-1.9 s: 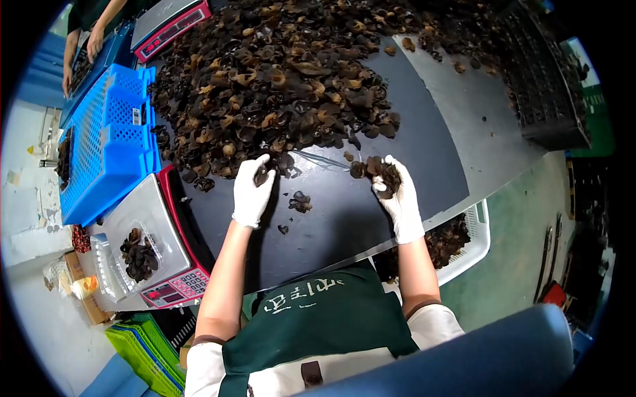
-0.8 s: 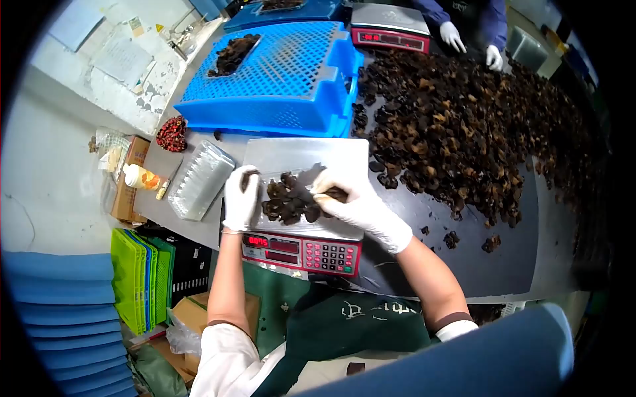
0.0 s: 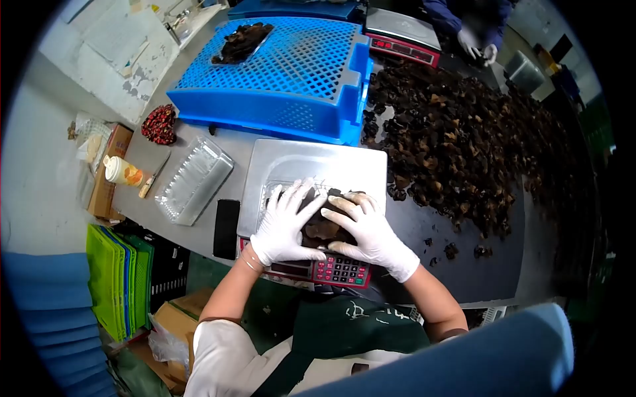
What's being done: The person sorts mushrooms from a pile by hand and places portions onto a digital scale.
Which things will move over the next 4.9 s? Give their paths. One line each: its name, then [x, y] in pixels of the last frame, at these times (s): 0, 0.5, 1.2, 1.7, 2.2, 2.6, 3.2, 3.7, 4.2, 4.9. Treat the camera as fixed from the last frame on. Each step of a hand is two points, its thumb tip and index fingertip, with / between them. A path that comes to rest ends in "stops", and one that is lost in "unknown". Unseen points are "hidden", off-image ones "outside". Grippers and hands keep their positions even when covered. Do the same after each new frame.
handful of dark mushrooms: hidden hidden hidden hidden [448, 239] [432, 243] [419, 253] [421, 263] [311, 213] hidden
left hand: [323, 253]/[324, 193] [316, 245]/[320, 193] [410, 285]/[420, 253] [450, 259]/[461, 252] [448, 231]/[450, 226] [437, 229]/[439, 225] [416, 236]/[425, 232] [414, 247]/[422, 248] [319, 214]/[312, 195] [288, 222]/[292, 200]
right hand: [334, 246]/[326, 211] [344, 238]/[341, 198] [476, 252]/[486, 245] [484, 262]/[487, 253] [458, 220]/[460, 217] [474, 242]/[472, 234] [440, 214]/[443, 206] [437, 267]/[441, 253] [411, 256]/[413, 247] [360, 233]/[365, 210]

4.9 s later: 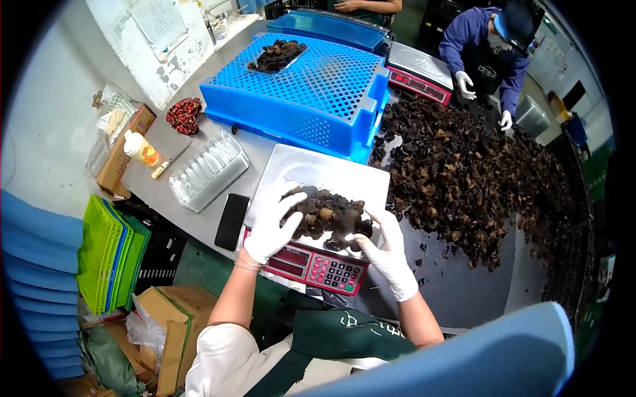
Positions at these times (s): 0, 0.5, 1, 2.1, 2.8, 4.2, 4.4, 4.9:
left hand: [296, 216]/[303, 197] [306, 218]/[311, 201] [319, 238]/[319, 209] [272, 208]/[274, 189] [372, 217]/[383, 204] [459, 315]/[471, 299] [444, 315]/[450, 287] [473, 308]/[482, 293]
right hand: [358, 233]/[365, 213] [336, 226]/[329, 202] [342, 223]/[337, 214] [463, 257]/[458, 251] [396, 272]/[402, 257] [480, 307]/[483, 301] [495, 325]/[501, 320] [497, 350]/[502, 344]

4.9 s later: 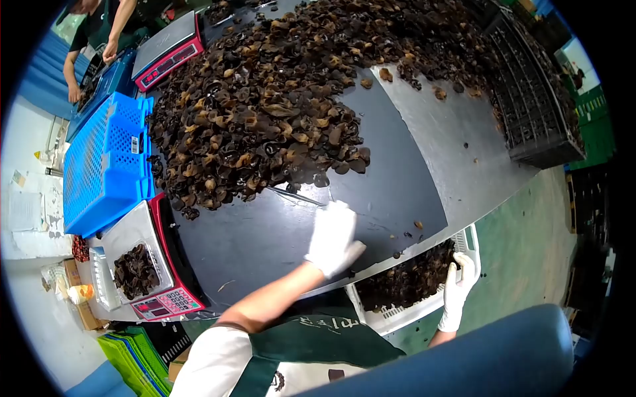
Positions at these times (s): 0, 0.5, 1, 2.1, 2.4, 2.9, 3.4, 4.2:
handful of dark mushrooms: hidden hidden hidden [277, 221] [252, 239] [254, 252] [250, 254] [124, 284]
left hand: [357, 243]/[356, 216] [366, 288]/[370, 259] [395, 234]/[395, 210] [248, 231]/[242, 217] [237, 259]/[227, 242] [247, 263]/[233, 240] [247, 276]/[222, 243] [127, 288]/[120, 276]
right hand: [453, 265]/[456, 256] [435, 253]/[437, 244] [443, 259]/[447, 259] [314, 192]/[318, 170] [273, 283]/[260, 267] [279, 284]/[261, 261] [266, 277]/[257, 243] [150, 262]/[146, 254]

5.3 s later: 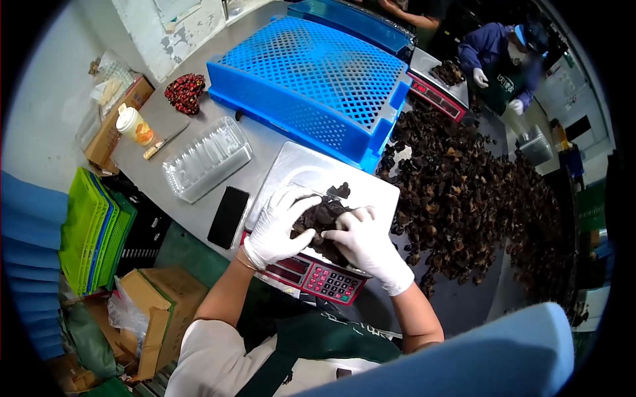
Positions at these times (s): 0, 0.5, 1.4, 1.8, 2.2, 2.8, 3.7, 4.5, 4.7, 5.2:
clear plastic tray: [323, 226] [320, 225] [326, 227] [326, 227] [330, 203] [307, 82] [324, 39] stops
clear plastic tray: [207, 159] [207, 159] [207, 159] [207, 159] [207, 159] [207, 159] [211, 160] [322, 214] [333, 217] [333, 217]
left hand: [311, 233]/[319, 202] [279, 210]/[285, 191] [233, 207]/[232, 193] [264, 214]/[264, 196] [270, 192]/[274, 181] [261, 89]/[258, 83] [203, 173]/[202, 172] [288, 241]/[297, 230] [357, 281]/[371, 264] [416, 258]/[420, 247]
right hand: [341, 242]/[332, 235] [341, 237]/[332, 233] [443, 237]/[442, 235] [407, 247]/[411, 237] [384, 222]/[383, 209] [371, 98]/[371, 93] [430, 305]/[429, 299] [435, 291]/[439, 289] [426, 288]/[430, 289] [463, 317]/[466, 312]

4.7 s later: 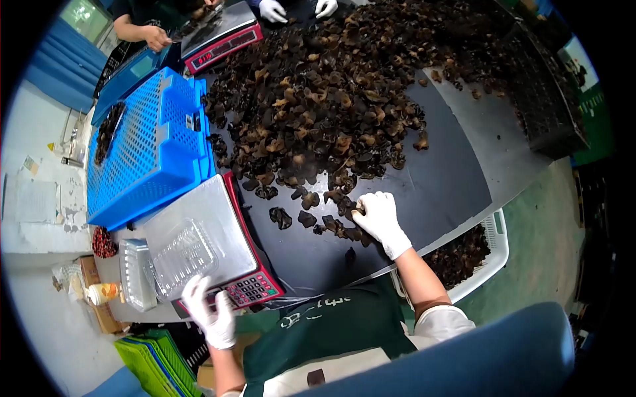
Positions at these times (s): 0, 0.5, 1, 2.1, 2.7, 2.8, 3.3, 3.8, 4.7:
handful of dark mushrooms: [333, 221] [333, 221] [333, 221] [333, 221] [333, 221] [333, 221] [348, 245] [344, 261] [374, 209]
left hand: [221, 294]/[207, 279] [308, 200]/[298, 188] [317, 191]/[313, 179] [310, 204]/[307, 191] [291, 237]/[287, 223] [298, 246]/[287, 229] [323, 227]/[313, 206] [340, 274]/[338, 257] [294, 256]/[283, 248]
right hand: [354, 213]/[362, 208] [426, 207]/[427, 196] [340, 199]/[342, 174] [370, 210]/[370, 193] [329, 212]/[324, 207] [338, 210]/[333, 205] [367, 271]/[367, 224] [352, 270]/[344, 252] [379, 189]/[371, 188]

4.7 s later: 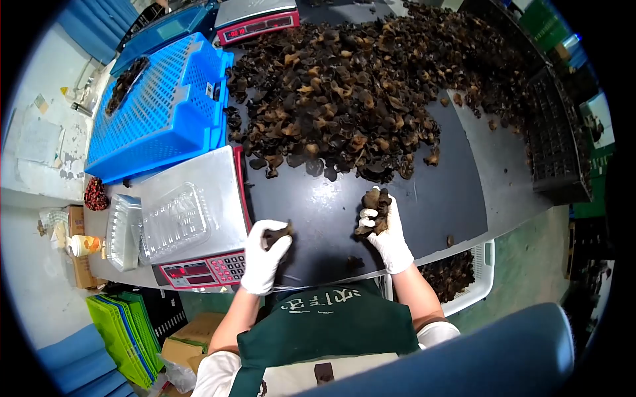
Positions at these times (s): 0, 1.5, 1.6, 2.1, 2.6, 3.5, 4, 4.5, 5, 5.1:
clear plastic tray: [174, 219] [180, 215] [183, 213] [178, 209] [187, 208] stops
handful of dark mushrooms: [375, 211] [187, 207] stops
handful of dark mushrooms: hidden hidden hidden hidden hidden hidden [270, 184] [270, 184] [293, 187] [290, 178]
left hand: [290, 240]/[281, 230] [163, 233]/[152, 214] [175, 240]/[155, 213] [167, 251]/[135, 224] [319, 235]/[306, 203] [327, 212]/[326, 201] [302, 234]/[302, 221] [309, 182]/[314, 168] [289, 182]/[293, 174] [278, 170]/[288, 163]
right hand: [385, 193]/[377, 190] [289, 229]/[291, 229] [230, 221]/[227, 215] [326, 138]/[339, 119] [352, 230]/[349, 224] [444, 237]/[446, 228] [340, 219]/[334, 213] [392, 197]/[398, 194] [368, 187]/[370, 180] [352, 177]/[356, 171]

